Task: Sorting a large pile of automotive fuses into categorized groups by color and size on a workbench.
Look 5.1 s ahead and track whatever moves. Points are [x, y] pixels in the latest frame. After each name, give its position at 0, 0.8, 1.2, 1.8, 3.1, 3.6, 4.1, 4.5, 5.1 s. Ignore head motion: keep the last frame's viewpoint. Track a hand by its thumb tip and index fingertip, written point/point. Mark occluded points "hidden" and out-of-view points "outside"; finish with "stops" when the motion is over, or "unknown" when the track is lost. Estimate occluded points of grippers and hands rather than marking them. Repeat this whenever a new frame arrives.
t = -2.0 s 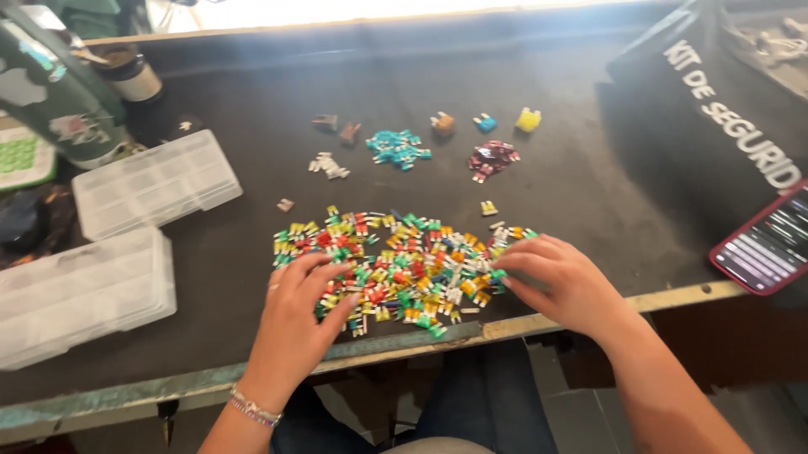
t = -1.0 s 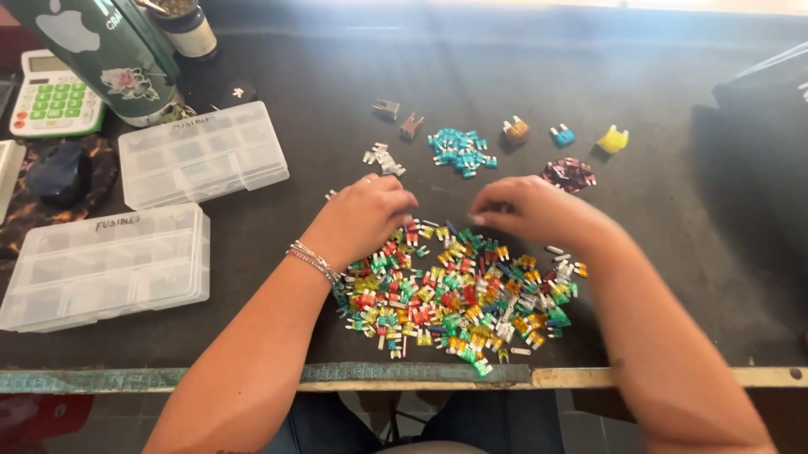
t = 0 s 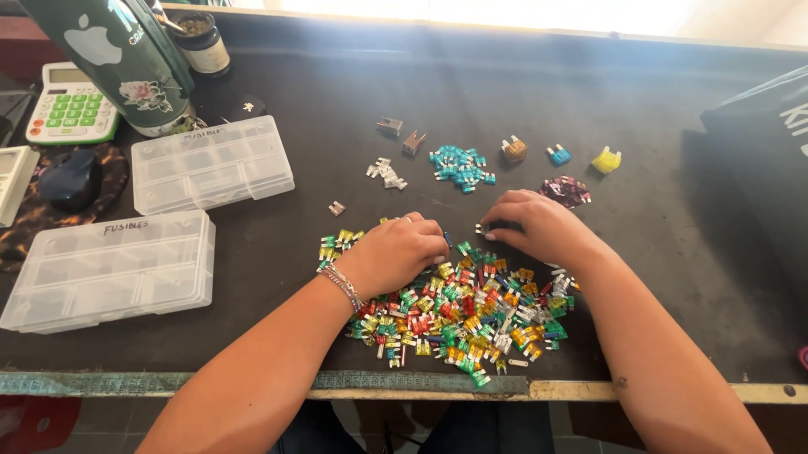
clear mini blade fuse: [482, 230] [374, 176] hidden hidden hidden hidden hidden hidden hidden
clear mini blade fuse: hidden hidden hidden [432, 247] [375, 177] hidden hidden hidden hidden
left hand: [441, 261]/[433, 256] [374, 182]/[372, 181] [382, 191]/[384, 171] [423, 250]/[419, 241] [377, 191]/[378, 175] [398, 205]/[406, 197] [370, 265]/[376, 246] [384, 284]/[398, 259] [419, 260]/[415, 243]
right hand: [488, 236]/[486, 221] [440, 265]/[439, 252] [439, 281]/[438, 264] [441, 283]/[442, 268] [461, 240]/[457, 234] [440, 281]/[434, 276] [467, 271]/[472, 258] [468, 288]/[475, 269] [492, 267]/[489, 248]

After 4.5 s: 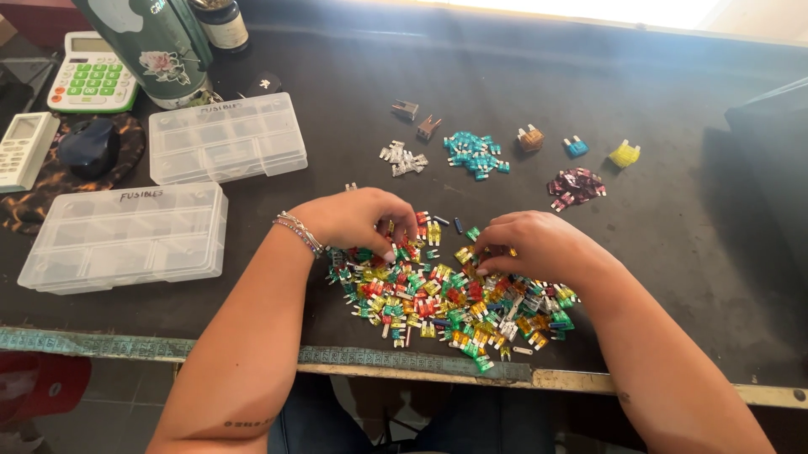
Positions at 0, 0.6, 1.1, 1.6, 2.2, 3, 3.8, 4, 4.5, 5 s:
clear mini blade fuse: hidden hidden hidden [489, 292] [471, 248] [398, 162] hidden hidden hidden hidden
left hand: [392, 264]/[408, 240] [428, 243]/[425, 226] [432, 237]/[423, 228] [440, 250]/[433, 242] [467, 253]/[462, 246] [400, 170]/[396, 168] [412, 181]/[418, 156] [425, 192]/[434, 175] [462, 234]/[467, 228] [466, 244]/[470, 241]
right hand: [477, 272]/[484, 254] [502, 252]/[500, 234] [493, 305]/[491, 278] [496, 304]/[492, 283] [475, 253]/[475, 237] [522, 305]/[516, 286] [514, 307]/[509, 288] [514, 304]/[508, 282] [502, 294]/[507, 275] [504, 302]/[507, 282]

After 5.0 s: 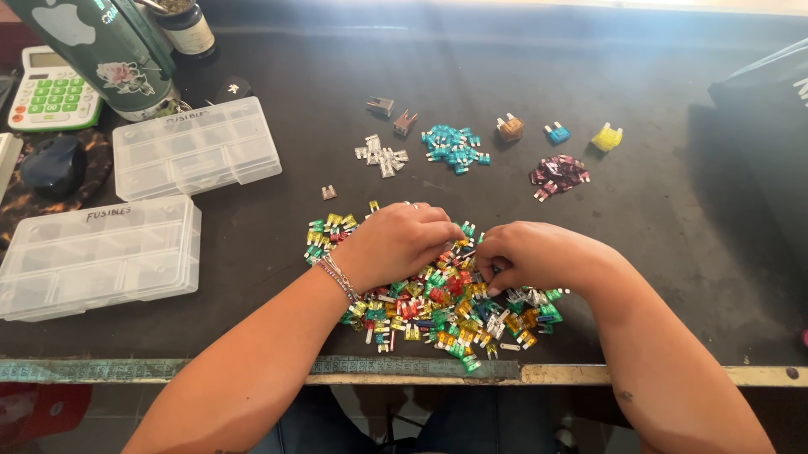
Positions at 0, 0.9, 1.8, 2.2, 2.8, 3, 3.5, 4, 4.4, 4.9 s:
clear mini blade fuse: hidden hidden [493, 282] [492, 286] [461, 244] [456, 235] [378, 161] hidden hidden hidden
left hand: [448, 243]/[452, 239] [443, 247]/[440, 242] [445, 252]/[440, 250] [446, 255]/[439, 253] [458, 252]/[446, 246] [451, 242]/[442, 239] [380, 175]/[380, 152] [399, 190]/[403, 153] [407, 196]/[414, 162] [411, 208]/[420, 182]
right hand: [490, 299]/[493, 279] [486, 299]/[488, 273] [493, 294]/[493, 273] [495, 290]/[494, 279] [467, 248]/[465, 237] [468, 242]/[460, 230] [496, 304]/[491, 284] [492, 304]/[491, 280] [487, 312]/[490, 294] [494, 311]/[485, 293]

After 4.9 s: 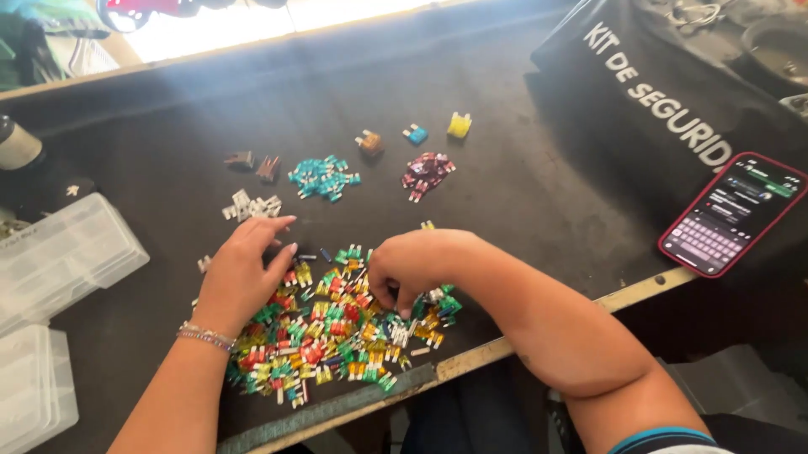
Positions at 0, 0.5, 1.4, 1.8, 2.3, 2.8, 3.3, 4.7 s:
clear mini blade fuse: [394, 314] [343, 265] [263, 218] hidden hidden hidden hidden hidden
clear mini blade fuse: hidden hidden hidden hidden hidden hidden [446, 261] [253, 219]
left hand: [294, 251]/[293, 223] [326, 274]/[328, 261] [265, 229]/[263, 218] [281, 238]/[292, 228] [257, 227]/[259, 207] [282, 237]/[285, 225] [293, 244]/[295, 237] [260, 225]/[255, 223]
right hand: [402, 321]/[391, 307] [350, 272]/[349, 260] [357, 243]/[352, 231] [369, 232]/[371, 225] [376, 239]/[377, 232] [427, 281]/[422, 265] [452, 269]/[450, 249] [416, 287]/[421, 264]

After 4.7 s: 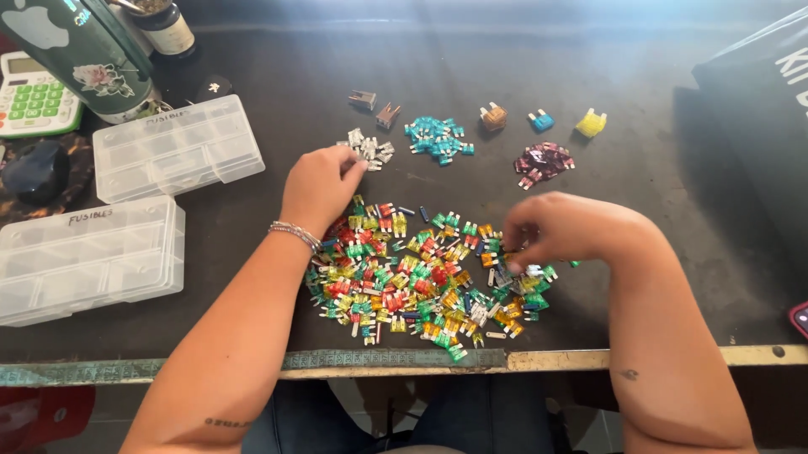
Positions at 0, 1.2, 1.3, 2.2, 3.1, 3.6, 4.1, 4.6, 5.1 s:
clear mini blade fuse: hidden hidden hidden [541, 259] [549, 249] [554, 249] [548, 252] [534, 247] [528, 224]
left hand: [366, 168]/[360, 165] [383, 184]/[389, 160] [384, 185]/[391, 162] [387, 186]/[391, 173] [388, 186]/[395, 179] [386, 185]/[393, 179] [387, 186]/[393, 181] stops
right hand: [512, 274]/[519, 253] [544, 276]/[536, 255] [545, 271]/[537, 253] [554, 269]/[547, 256] [561, 259]/[552, 242] [576, 254]/[556, 251] [560, 257]/[554, 250] [547, 268]/[537, 247] [533, 242]/[521, 221]

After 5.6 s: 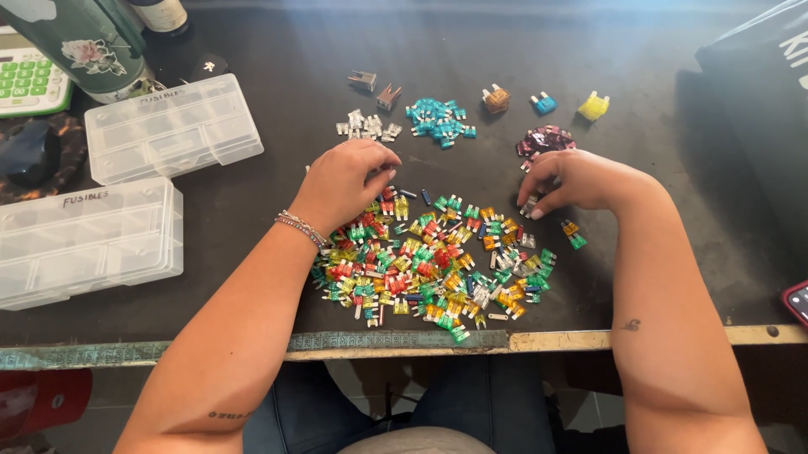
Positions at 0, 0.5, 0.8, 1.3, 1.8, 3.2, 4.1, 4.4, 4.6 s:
clear mini blade fuse: [528, 209] [502, 210] [459, 204] [354, 131] hidden hidden hidden hidden hidden
clear mini blade fuse: [526, 240] [526, 240] [526, 240] [526, 240] [526, 243] [483, 218] [419, 169] [358, 128] [366, 127]
left hand: [390, 172]/[394, 167] [410, 184]/[412, 176] [450, 215]/[448, 205] [354, 140]/[352, 136] [369, 151]/[372, 118] [429, 200]/[432, 187] [412, 176]/[413, 173] [357, 140]/[358, 125] [359, 147]/[362, 117]
right hand: [533, 220]/[522, 200] [505, 217]/[504, 204] [464, 209]/[463, 197] [531, 245]/[530, 229] [535, 256]/[530, 227] [483, 224]/[494, 216] [452, 194]/[447, 181] [464, 196]/[464, 186] [472, 188]/[471, 180]

